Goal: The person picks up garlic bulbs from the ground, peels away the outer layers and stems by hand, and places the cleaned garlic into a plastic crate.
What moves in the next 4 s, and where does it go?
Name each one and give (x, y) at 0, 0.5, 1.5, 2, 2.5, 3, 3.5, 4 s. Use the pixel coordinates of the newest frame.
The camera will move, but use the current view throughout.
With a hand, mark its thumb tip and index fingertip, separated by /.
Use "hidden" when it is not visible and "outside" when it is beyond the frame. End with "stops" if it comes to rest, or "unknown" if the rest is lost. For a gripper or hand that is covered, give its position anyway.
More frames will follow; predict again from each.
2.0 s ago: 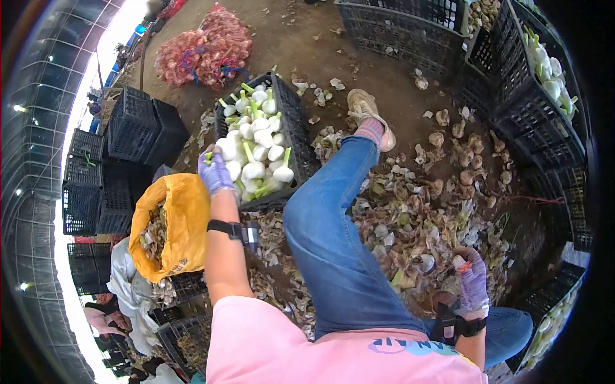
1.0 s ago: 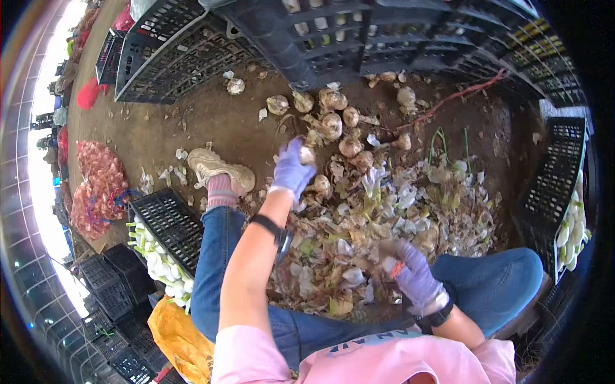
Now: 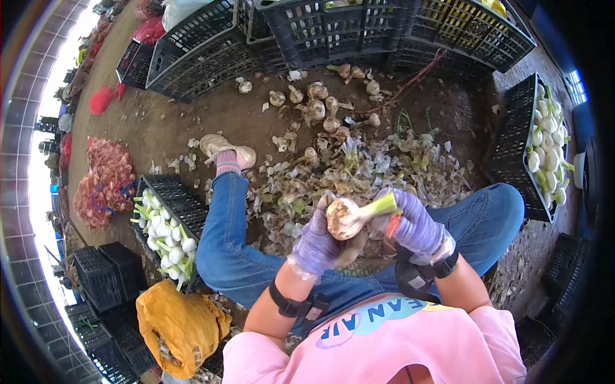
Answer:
garlic bulb with stem: (345, 218) (354, 212) (355, 211) (322, 202) (322, 184) (301, 163) (319, 116) (333, 195)
garlic bulb with stem: (316, 109) (316, 109) (316, 109) (316, 109) (316, 109) (316, 109) (316, 109) (350, 191)
left hand: (322, 193)/(358, 199) (355, 223)/(353, 193) (343, 216)/(350, 185) (300, 192)/(310, 168) (309, 186)/(315, 178) (295, 145)/(294, 145) (322, 114)/(311, 104) (347, 202)/(349, 167)
right hand: (377, 223)/(367, 208) (376, 215)/(362, 199) (400, 207)/(372, 195) (416, 196)/(403, 167) (342, 236)/(336, 227) (347, 212)/(347, 207) (361, 182)/(359, 175) (373, 168)/(365, 162)

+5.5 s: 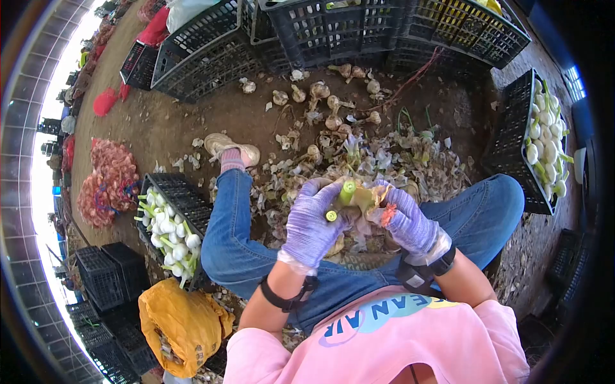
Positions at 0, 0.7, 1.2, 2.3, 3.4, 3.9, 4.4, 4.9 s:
garlic bulb with stem: hidden hidden hidden (322, 248) (321, 231) (322, 235) (311, 233) (281, 230)
garlic bulb with stem: (350, 204) (358, 205) (355, 215) (355, 249) (335, 192) (333, 201) (322, 200) (293, 197)
left hand: (349, 211)/(345, 188) (343, 218)/(345, 197) (342, 231)/(349, 205) (337, 242)/(346, 217) (323, 207)/(311, 190) (319, 214)/(308, 197) (309, 213)/(300, 197) (286, 212)/(276, 200)
right hand: (376, 215)/(361, 200) (376, 218)/(379, 188) (376, 215)/(377, 206) (379, 239)/(368, 222) (359, 200)/(357, 181) (353, 193)/(347, 191) (338, 211)/(339, 199) (318, 206)/(315, 197)

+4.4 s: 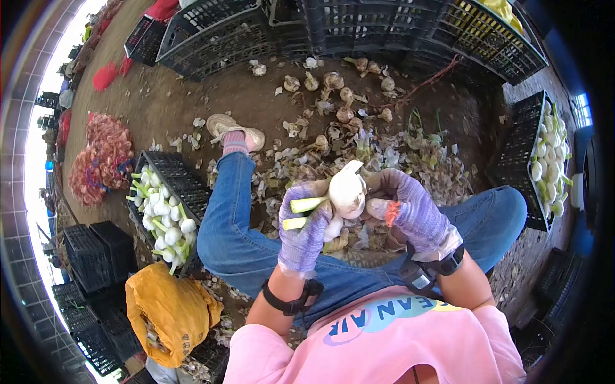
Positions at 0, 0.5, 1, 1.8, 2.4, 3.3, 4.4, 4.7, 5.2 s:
garlic bulb with stem: (332, 228) (296, 222) (166, 229) hidden hidden hidden hidden hidden hidden
garlic bulb with stem: (347, 193) (311, 188) (155, 211) hidden hidden hidden hidden hidden hidden
large garlic bulb with thick stem: (333, 81) (333, 81) (333, 81) (333, 81) (333, 81) (333, 81) (367, 175) (370, 198) (356, 196)
small garlic bulb: (258, 69) (258, 69) (258, 69) (258, 69) (255, 66) (295, 108) stops
left hand: (332, 206)/(321, 188) (303, 203)/(295, 190) (156, 216)/(149, 216) (256, 105)/(248, 97) (271, 68)/(262, 60) (329, 117)/(325, 105) (412, 194)/(376, 132) (407, 232)/(375, 166) (372, 207)/(372, 174)
right hand: (367, 207)/(365, 193) (337, 200)/(334, 190) (354, 184)/(350, 181) (364, 198)/(359, 194) (389, 162)/(382, 160) (390, 200)/(383, 194) (417, 165)/(406, 148) (419, 180)/(406, 170) (411, 204)/(395, 184)

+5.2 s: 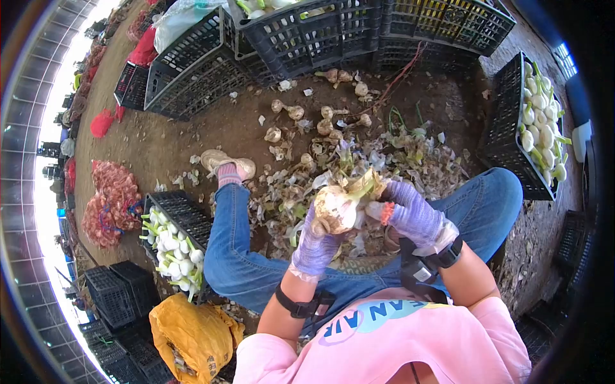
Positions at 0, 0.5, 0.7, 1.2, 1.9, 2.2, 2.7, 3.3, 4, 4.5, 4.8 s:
large garlic bulb with thick stem: (335, 208) (339, 211) (337, 219) (331, 207) (346, 213) (346, 216) (342, 218) (338, 211) (341, 200) (339, 219) (341, 225)
left hand: (328, 223)/(338, 188) (308, 192)/(340, 191) (328, 208)/(336, 187) (320, 231)/(317, 179) (364, 238)/(334, 188) (362, 241)/(333, 190) (336, 218)/(335, 185) (353, 237)/(327, 191) (306, 200)/(331, 191) (315, 203)/(325, 195) (322, 208)/(326, 199)
right hand: (368, 213)/(356, 195) (371, 210)/(360, 193) (382, 203)/(359, 189) (388, 189)/(380, 173) (362, 210)/(359, 195) (363, 215)/(358, 207) (407, 195)/(366, 185) (370, 219)/(366, 195) (363, 222)/(357, 214) (365, 220)/(364, 203) (355, 230)/(353, 204)

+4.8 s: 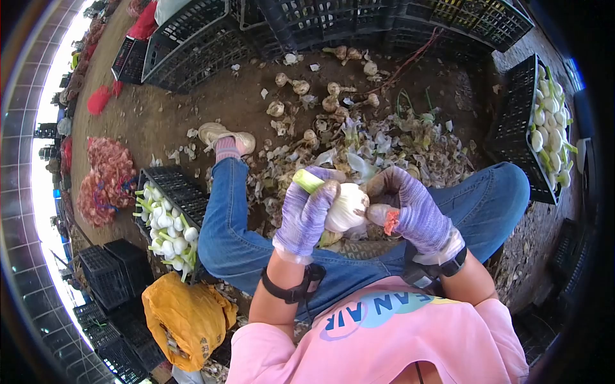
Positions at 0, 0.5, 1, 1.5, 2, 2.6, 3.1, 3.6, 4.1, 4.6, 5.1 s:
large garlic bulb with thick stem: (346, 206) (343, 205) (344, 207) (344, 210) (343, 211) (305, 177) (153, 212) hidden hidden hidden hidden
small garlic bulb: (276, 108) (276, 108) (276, 108) (276, 108) (276, 108) (276, 108) (276, 108) (276, 108) (274, 108) (295, 102) (360, 178)
left hand: (333, 186)/(336, 177) (331, 185)/(333, 179) (326, 201)/(326, 176) (336, 199)/(337, 183) (326, 201)/(329, 183) (283, 175)/(302, 162) (146, 214)/(143, 214) (170, 191)/(162, 183) (296, 115)/(282, 102) (297, 104)/(287, 91) (372, 198)/(355, 147)
right hand: (369, 212)/(366, 185) (369, 217)/(368, 189) (399, 169)/(392, 171) (373, 215)/(371, 197) (390, 181)/(380, 178) (341, 260)/(335, 236) (350, 223)/(345, 212) (348, 206)/(340, 195) (361, 190)/(355, 184) (361, 173)/(357, 169) (379, 168)/(369, 153)

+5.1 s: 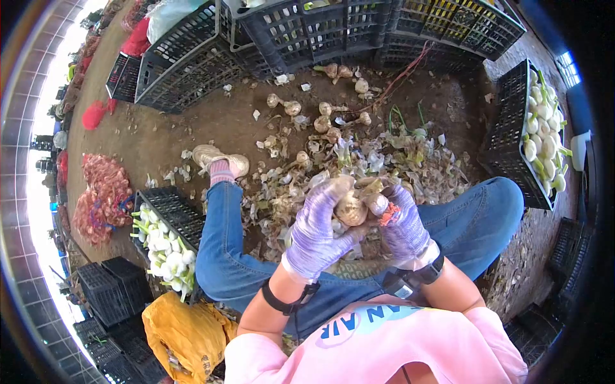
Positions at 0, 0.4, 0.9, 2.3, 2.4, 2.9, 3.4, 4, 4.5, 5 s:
small garlic bulb: (351, 209) (353, 224) (355, 230) (298, 181) (305, 165) (302, 165) (308, 222) (313, 255) (329, 255) (316, 252)
pinkish garlic bulb with long stem: (322, 124) (322, 124) (322, 124) (322, 124) (322, 124) (318, 123) (315, 189) (328, 225) (338, 210) (332, 221)
left hand: (364, 228)/(345, 182) (373, 251)/(345, 201) (345, 218)/(350, 201) (295, 160)/(294, 158) (306, 146)/(301, 143) (301, 148)/(291, 141) (336, 209)/(303, 169) (341, 255)/(321, 199) (328, 229)/(335, 199) (317, 236)/(323, 192)
right hand: (369, 201)/(360, 184) (383, 223)/(369, 205) (385, 237)/(371, 205) (361, 226)/(355, 215) (366, 209)/(357, 193) (320, 123)/(323, 116) (330, 173)/(325, 156) (350, 228)/(339, 207) (363, 219)/(357, 196) (396, 197)/(364, 199)

